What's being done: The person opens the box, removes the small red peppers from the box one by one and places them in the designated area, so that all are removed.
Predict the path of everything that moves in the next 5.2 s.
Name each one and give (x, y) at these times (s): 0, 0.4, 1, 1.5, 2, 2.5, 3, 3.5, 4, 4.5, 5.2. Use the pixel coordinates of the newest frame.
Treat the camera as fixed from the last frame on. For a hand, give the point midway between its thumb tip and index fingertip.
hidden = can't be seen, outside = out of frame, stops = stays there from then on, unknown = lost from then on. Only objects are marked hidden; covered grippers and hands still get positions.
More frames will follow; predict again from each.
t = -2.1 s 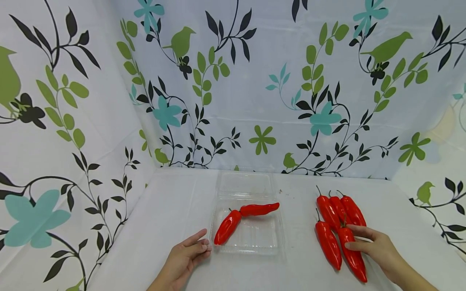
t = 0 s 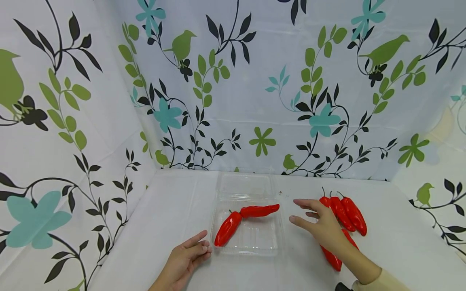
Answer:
plump red pepper: (228, 229) (228, 229) (228, 229) (228, 229) (226, 229) (226, 229) (223, 228) (222, 227) (221, 222) stops
right hand: (288, 208) (258, 202) (243, 207) (237, 214) (232, 214) (230, 214) (227, 214) (224, 216) stops

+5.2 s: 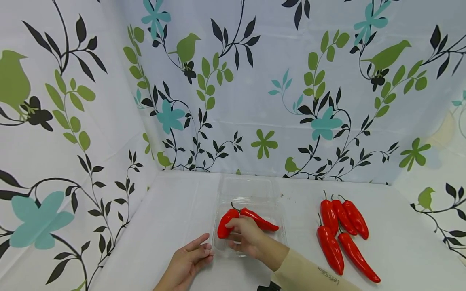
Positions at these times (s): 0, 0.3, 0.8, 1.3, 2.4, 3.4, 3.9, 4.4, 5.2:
plump red pepper: (226, 223) (228, 224) (233, 225) (236, 225) (270, 225) (341, 233) (372, 247) (376, 263) (373, 266)
right hand: (227, 220) (230, 219) (233, 218) (234, 216) (267, 214) (335, 218) (365, 230) (369, 248) (362, 250)

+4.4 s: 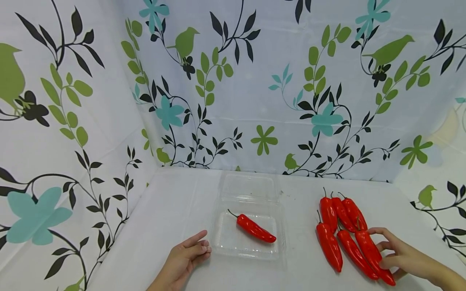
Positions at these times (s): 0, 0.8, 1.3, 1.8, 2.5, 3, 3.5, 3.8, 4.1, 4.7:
plump red pepper: (372, 255) (370, 259) (368, 267) stops
wrinkled red pepper: (256, 230) (256, 230) (256, 230) (256, 230) (256, 230) (256, 230) (256, 230) (252, 231) (250, 234) (248, 235)
right hand: (368, 245) (361, 247) (362, 238) (331, 222) (274, 205) (252, 207) (244, 215) (241, 220) (239, 228) (238, 231)

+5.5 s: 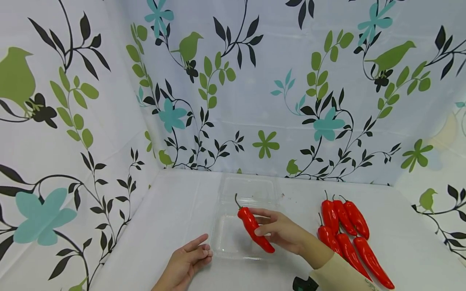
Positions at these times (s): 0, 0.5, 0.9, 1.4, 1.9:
wrinkled red pepper: (254, 230) (280, 221) (297, 216) (328, 220) (360, 230)
right hand: (248, 218) (275, 208) (294, 202) (323, 206) (352, 218)

